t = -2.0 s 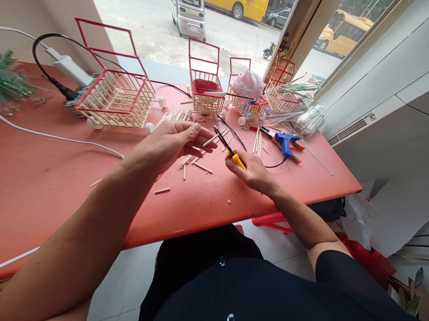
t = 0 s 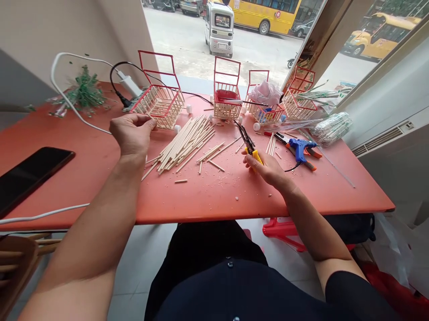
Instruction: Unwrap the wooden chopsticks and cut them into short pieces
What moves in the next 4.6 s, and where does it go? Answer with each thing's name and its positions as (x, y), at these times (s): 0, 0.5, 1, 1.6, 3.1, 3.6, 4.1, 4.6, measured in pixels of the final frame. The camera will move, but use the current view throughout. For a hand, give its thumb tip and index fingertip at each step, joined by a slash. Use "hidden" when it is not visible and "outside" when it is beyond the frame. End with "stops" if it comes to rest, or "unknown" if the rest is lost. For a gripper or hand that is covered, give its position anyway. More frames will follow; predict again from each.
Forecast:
yellow-handled cutting pliers: (250, 147) (248, 150) (246, 152) (246, 152) (246, 151) (240, 153) (238, 155) (236, 157)
short wooden chopstick piece: (153, 119) (154, 119) (155, 120) (156, 119) (206, 130) (227, 141) (227, 144) (227, 146)
left hand: (163, 118)/(155, 121) (161, 122)/(158, 122) (163, 122)/(159, 121) (164, 122)/(160, 123) (209, 129)/(202, 129) (229, 143)/(228, 148) (228, 146)/(226, 153) (228, 147)/(226, 154)
right hand: (241, 155)/(239, 157) (239, 158)/(238, 157) (238, 160)/(237, 157) (239, 160)/(238, 157) (237, 159)/(238, 157) (232, 162)/(237, 162) (231, 164)/(237, 167) (229, 165)/(242, 171)

